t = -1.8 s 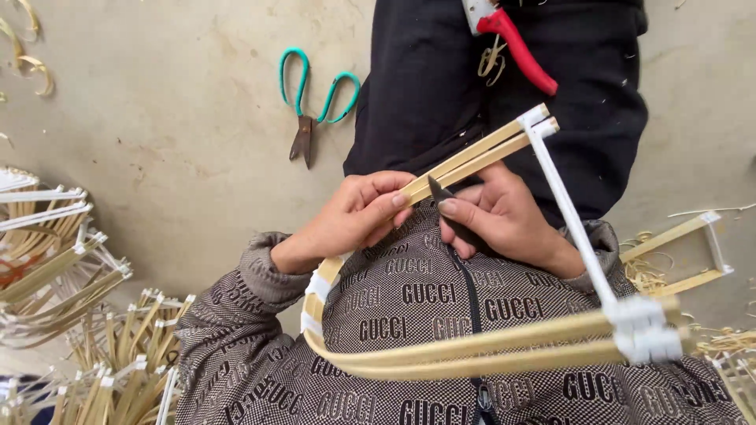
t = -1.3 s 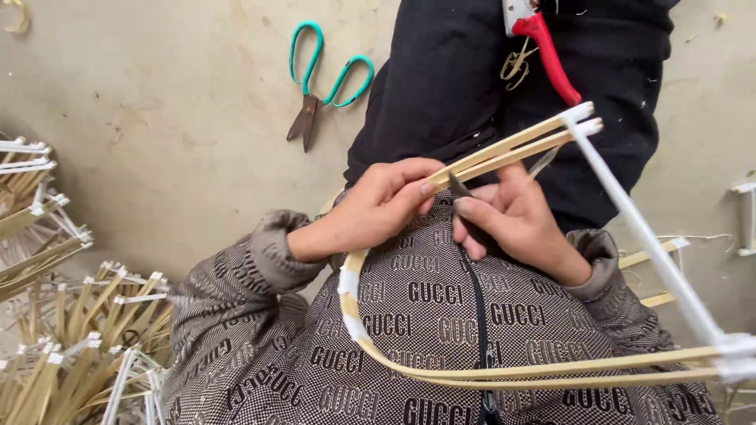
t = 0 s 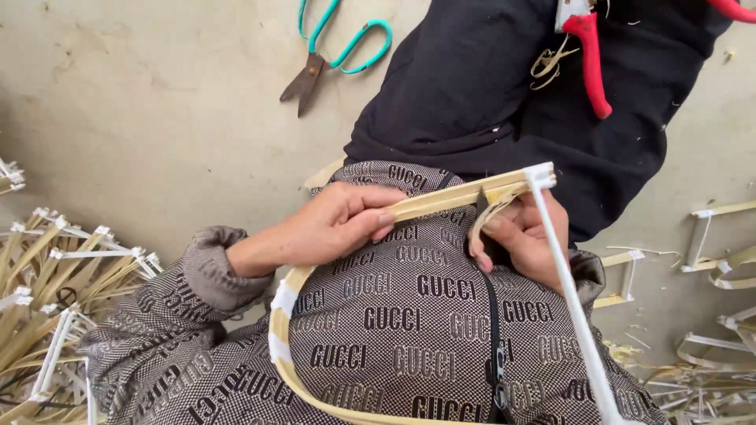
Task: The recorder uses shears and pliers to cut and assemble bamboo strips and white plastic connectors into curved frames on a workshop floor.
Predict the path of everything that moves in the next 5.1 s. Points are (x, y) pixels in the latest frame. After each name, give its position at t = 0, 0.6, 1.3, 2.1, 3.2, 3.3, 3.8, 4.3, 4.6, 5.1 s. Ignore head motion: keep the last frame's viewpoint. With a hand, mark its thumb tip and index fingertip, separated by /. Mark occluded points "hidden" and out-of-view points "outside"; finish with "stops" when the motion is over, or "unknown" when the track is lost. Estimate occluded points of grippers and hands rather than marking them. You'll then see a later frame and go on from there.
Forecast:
curved bamboo frame with white crossbar: (443, 199) (420, 205) (439, 190) (504, 164) (538, 122) (546, 120) (552, 126) (554, 131) (533, 125) (546, 135)
knife with wooden handle: (502, 248) (501, 242) (529, 247) (653, 112) (594, 224) (547, 243) (557, 239) (521, 242) (565, 217) (522, 241)
left hand: (391, 218)/(409, 224) (365, 224)/(396, 219) (390, 207)/(416, 207) (479, 167)/(512, 175) (472, 156)/(498, 142) (479, 152)/(504, 138) (480, 158)/(509, 152) (476, 160)/(508, 152) (463, 159)/(492, 159) (471, 165)/(501, 155)
right hand: (496, 219)/(491, 188) (501, 219)/(490, 204) (518, 198)/(517, 171) (636, 94)/(682, 32) (568, 160)/(559, 112) (530, 178)/(534, 108) (538, 182)/(534, 131) (502, 191)/(517, 115) (554, 163)/(554, 118) (527, 179)/(525, 132)

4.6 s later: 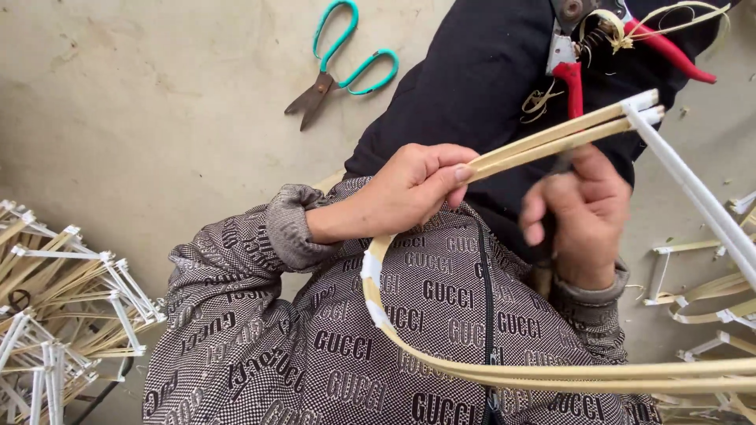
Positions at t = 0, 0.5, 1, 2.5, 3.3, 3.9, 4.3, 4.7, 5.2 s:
curved bamboo frame with white crossbar: (526, 150) (536, 158) (497, 158) hidden hidden hidden hidden hidden hidden
curved bamboo frame with white crossbar: hidden hidden hidden outside (631, 147) (429, 109) (427, 120) (418, 118) (424, 143)
knife with wooden handle: (546, 230) (508, 251) (528, 258) (522, 225) stops
red-handled pruning shears: (584, 42) (584, 42) (584, 42) (584, 42) (584, 42) (584, 42) (568, 50) outside outside
left hand: (467, 173)/(490, 176) (475, 178)/(499, 172) (448, 151)/(472, 144) (567, 156)/(606, 114) outside outside (478, 4)/outside (493, 55)/(520, 25) (578, 73)/(600, 29)
right hand: (539, 183)/(539, 149) (517, 196)/(516, 158) (509, 191)/(511, 156) outside (556, 289)/(547, 276) (527, 150)/(609, 56) (545, 108)/(621, 19) outside outside

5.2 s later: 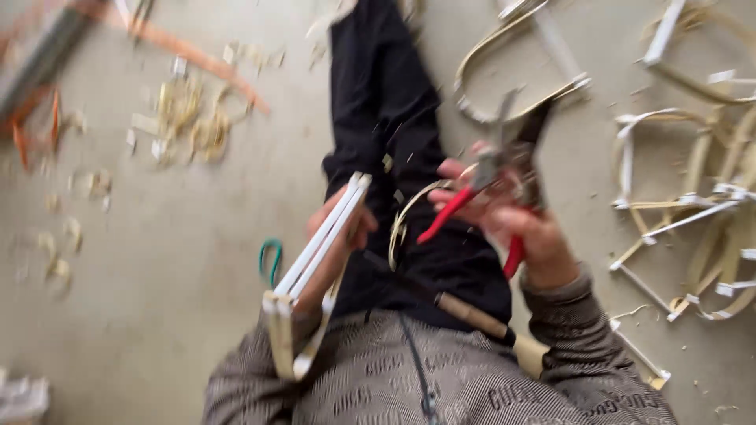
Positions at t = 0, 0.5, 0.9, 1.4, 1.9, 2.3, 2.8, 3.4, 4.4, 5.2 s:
curved bamboo frame with white crossbar: (310, 269) (343, 273) (341, 253) (336, 248) (335, 248) (359, 265) (383, 310) (387, 310) (374, 329) (390, 279)
red-handled pruning shears: (508, 177) (459, 178) (435, 194) (425, 210) (422, 220) (478, 191) (447, 210) (504, 187) (420, 230) (428, 185)
left hand: (356, 202)/(364, 183) (371, 211)/(379, 183) (398, 196)/(408, 163) (408, 197)/(434, 180) (415, 214)/(425, 216) (395, 216)/(399, 180) (396, 225)/(413, 213) (397, 235)/(410, 225) (389, 255)/(403, 238) (379, 228)/(391, 200)
right hand: (492, 224)/(470, 150) (470, 217)/(479, 145) (451, 241)/(447, 155) (439, 247)/(449, 162) (440, 257)/(440, 184) (484, 227)/(484, 185) (461, 217)/(465, 186) (456, 217)/(449, 190) (430, 241)/(429, 221) (414, 218)/(413, 199)

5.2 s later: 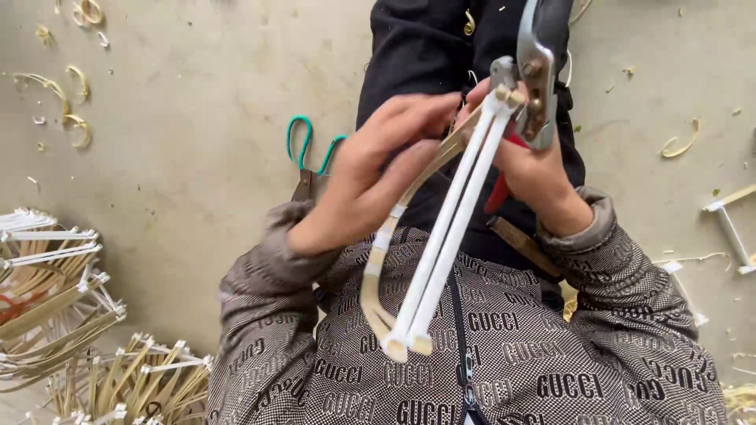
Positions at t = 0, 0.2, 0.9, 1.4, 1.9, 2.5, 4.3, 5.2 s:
curved bamboo frame with white crossbar: (431, 224) (412, 224) (439, 266) (434, 256) (421, 268) (383, 185) hidden hidden
red-handled pruning shears: (526, 100) (518, 100) (523, 142) (531, 143) (498, 168) (502, 106) (479, 106) (479, 106)
left hand: (430, 165)/(456, 120) (470, 139)/(482, 109) (446, 150)/(466, 126) (439, 144)/(460, 119) (442, 165)/(464, 144) (368, 105)/(378, 76) (430, 98)/(433, 30) (479, 146)/(510, 59)
right hand: (475, 132)/(477, 102) (472, 151)/(476, 117) (551, 137)/(557, 101) (515, 167)/(525, 106) (499, 178)/(491, 123) (489, 129)/(506, 87) outside (643, 23)/outside

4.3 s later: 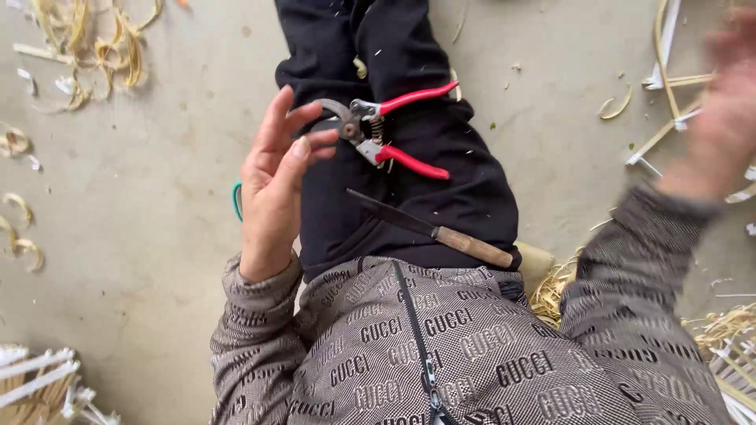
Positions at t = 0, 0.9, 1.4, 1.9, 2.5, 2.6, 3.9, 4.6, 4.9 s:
curved bamboo frame with white crossbar: hidden (466, 46) (401, 137) (372, 153) (352, 188) (348, 190) (362, 291) (352, 294) (352, 307)
red-handled pruning shears: (378, 130) (378, 130) (378, 130) (378, 130) (378, 130) (378, 130) (374, 170) (380, 180) (386, 190)
left hand: (304, 144)/(286, 90) (320, 178)/(324, 101) (382, 229)/(416, 188) (343, 237)/(373, 191) (274, 142)/(266, 104) (275, 142)/(271, 106) (326, 192)/(336, 183) (336, 199)/(334, 166) (354, 212)/(361, 181)
right hand: outside/(753, 34) (453, 28)/outside (422, 124)/(426, 86) (415, 136)/(404, 101) (390, 289)/(392, 264) (381, 296)/(384, 273) (390, 160)/(378, 130) (401, 196)/(367, 145) (400, 205)/(365, 150)

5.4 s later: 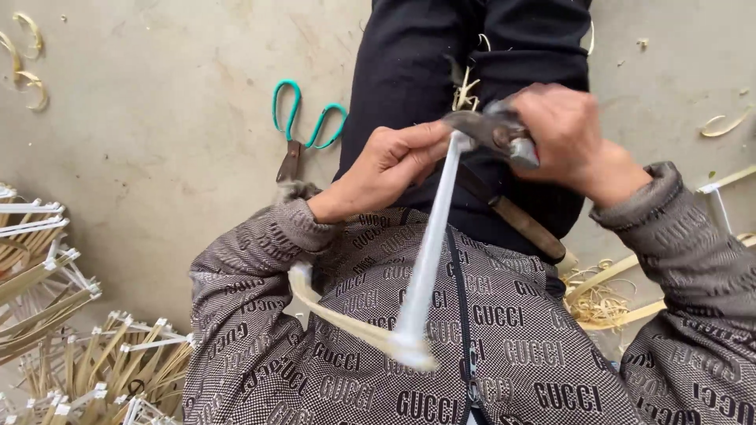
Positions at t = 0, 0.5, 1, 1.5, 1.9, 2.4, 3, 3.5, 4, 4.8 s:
curved bamboo frame with white crossbar: (408, 254) (441, 137) (425, 230) (424, 252) (356, 156) (341, 154) (462, 155) (476, 148) (435, 188) (451, 183)
knife with wooden handle: (499, 204) (499, 204) (499, 204) (499, 204) (499, 204) (503, 173) (533, 191) (487, 225) (516, 219) (480, 232)
red-handled pruning shears: (502, 132) (566, 72) (517, 95) (509, 136) (537, 32) stops
left hand: (443, 149)/(468, 134) (321, 128)/(315, 55) (459, 129)/(481, 101) (440, 145)/(460, 118) (361, 61)/(375, 27) (386, 134)/(387, 101) (415, 154)/(436, 145) (434, 162)/(454, 162) (390, 207)/(408, 211) (406, 203)/(426, 203)
right hand: (508, 126)/(520, 105) (497, 119)/(504, 73) (471, 148)/(479, 102) (509, 147)/(519, 106) (517, 87)/(557, 13) (469, 154)/(460, 122) (492, 129)/(496, 108) (459, 190)/(465, 136) (498, 171)/(495, 162) (468, 203)/(465, 175)

